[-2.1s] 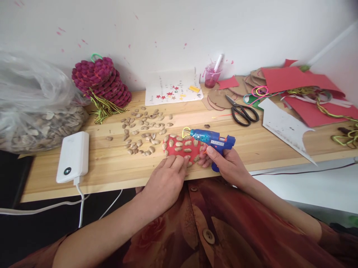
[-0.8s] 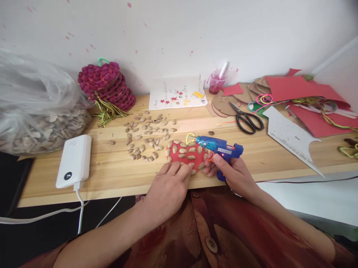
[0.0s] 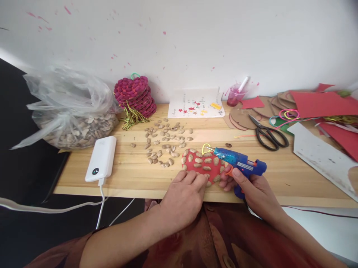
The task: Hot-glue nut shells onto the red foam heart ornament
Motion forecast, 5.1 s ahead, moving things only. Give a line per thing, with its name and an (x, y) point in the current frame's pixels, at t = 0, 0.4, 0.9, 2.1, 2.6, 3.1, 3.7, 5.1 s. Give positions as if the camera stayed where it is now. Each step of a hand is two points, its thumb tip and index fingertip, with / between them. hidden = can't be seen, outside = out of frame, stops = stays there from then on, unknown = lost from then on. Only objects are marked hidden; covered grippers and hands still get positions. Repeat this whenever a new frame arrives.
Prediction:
blue hot glue gun: (242, 162) (242, 163) (242, 162) (242, 162) (243, 162) (243, 162) (246, 161) (245, 176)
red foam heart ornament: (202, 166) (202, 166) (203, 166) (207, 167) (209, 170) (209, 170) (206, 175) (206, 175)
left hand: (201, 191)/(203, 183) (201, 189)/(204, 182) (201, 190)/(203, 184) (205, 190)/(207, 178) (194, 164)/(196, 165) (196, 164)/(196, 166) (198, 163)/(197, 164) (200, 167)/(195, 171)
right hand: (231, 168)/(224, 177) (231, 168)/(226, 179) (231, 169)/(224, 177) (234, 167)/(226, 176) (235, 168)/(227, 176) (235, 169)/(227, 177) (238, 168)/(230, 176) (236, 187)/(227, 195)

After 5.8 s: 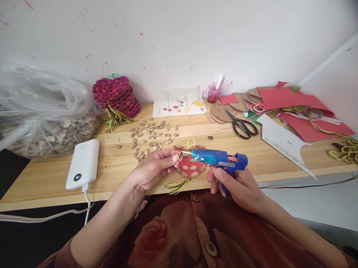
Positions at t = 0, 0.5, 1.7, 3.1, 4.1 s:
left hand: (182, 156)/(180, 162) (182, 158)/(179, 161) (181, 158)/(178, 161) (180, 155)/(176, 158) (180, 155)/(178, 155)

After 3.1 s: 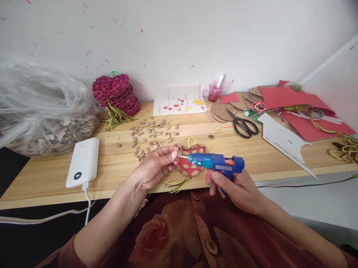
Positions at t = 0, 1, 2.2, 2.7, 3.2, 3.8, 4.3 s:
blue hot glue gun: (219, 163) (221, 156) (228, 147) (226, 147) stops
tan nut shell: (180, 150) (179, 151) (188, 153) (186, 153) hidden hidden hidden
left hand: (181, 154)/(177, 157) (181, 154)/(178, 153) (182, 157)/(184, 159) (182, 157)/(184, 158) (180, 154)/(185, 156) (185, 157)/(187, 159) (183, 156)/(186, 160)
right hand: (211, 171)/(210, 185) (214, 163)/(210, 172) (218, 151)/(213, 160) stops

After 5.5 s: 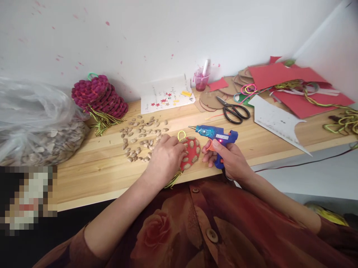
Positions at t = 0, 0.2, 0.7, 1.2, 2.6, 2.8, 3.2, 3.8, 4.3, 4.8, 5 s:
blue hot glue gun: (218, 136) (218, 135) (218, 135) (217, 143) (211, 150) (211, 150) (211, 150) (211, 150) (211, 154) stops
left hand: (184, 151)/(184, 153) (184, 151)/(182, 155) (183, 151)/(184, 153) (173, 148)/(172, 148) (169, 152)/(171, 150) (169, 152)/(171, 151) (169, 151)/(170, 152) (170, 152)/(171, 151) (169, 148)/(169, 150) stops
right hand: (211, 141)/(207, 149) (211, 141)/(208, 149) (211, 141)/(207, 148) (210, 152)/(204, 162) (201, 160)/(202, 170) (201, 160)/(201, 171) (202, 159)/(203, 170) (202, 160)/(203, 171) (203, 165)/(207, 180) stops

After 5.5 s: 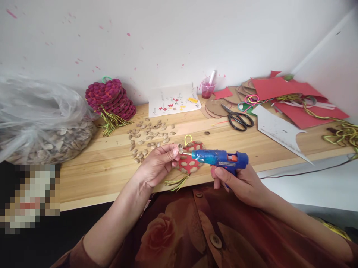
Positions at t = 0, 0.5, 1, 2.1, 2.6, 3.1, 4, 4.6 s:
blue hot glue gun: (222, 159) (227, 147) (224, 140) (222, 140) (222, 140) (219, 140) stops
tan nut shell: (180, 149) (187, 152) (192, 155) hidden hidden hidden hidden hidden
left hand: (182, 150)/(178, 153) (188, 153)/(186, 153) (189, 154)/(189, 157) (186, 151)/(188, 153) (187, 154)/(189, 156) (189, 154)/(190, 157) (185, 165)/(193, 156) (189, 165)/(192, 159)
right hand: (214, 168)/(217, 182) (219, 153)/(215, 162) (218, 143)/(212, 152) (216, 145)/(212, 153) (215, 145)/(212, 153) (213, 146)/(208, 153) stops

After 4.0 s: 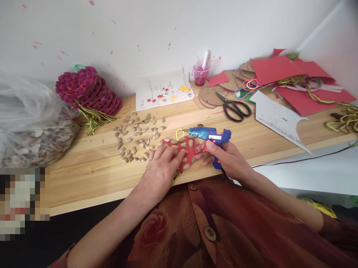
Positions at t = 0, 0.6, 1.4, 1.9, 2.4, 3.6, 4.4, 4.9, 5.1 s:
blue hot glue gun: (211, 136) (211, 135) (215, 134) (217, 133) (215, 133) (220, 132) (222, 137) (224, 135) (224, 135)
red foam heart ornament: (182, 153) (183, 150) (186, 150) (189, 148) (190, 148) (190, 148) (187, 151) (186, 154) (181, 156)
left hand: (177, 163)/(185, 152) (181, 162)/(184, 155) (184, 161)/(184, 159) (186, 161)/(185, 159) (187, 159)/(184, 159) (187, 156)/(184, 158) (187, 156)/(181, 161) (176, 154)/(183, 151) (153, 155)/(172, 149)
right hand: (205, 142)/(200, 148) (203, 142)/(200, 147) (207, 140)/(204, 148) (209, 137)/(205, 145) (207, 139)/(207, 145) (212, 140)/(211, 141) (215, 140)/(211, 145) stops

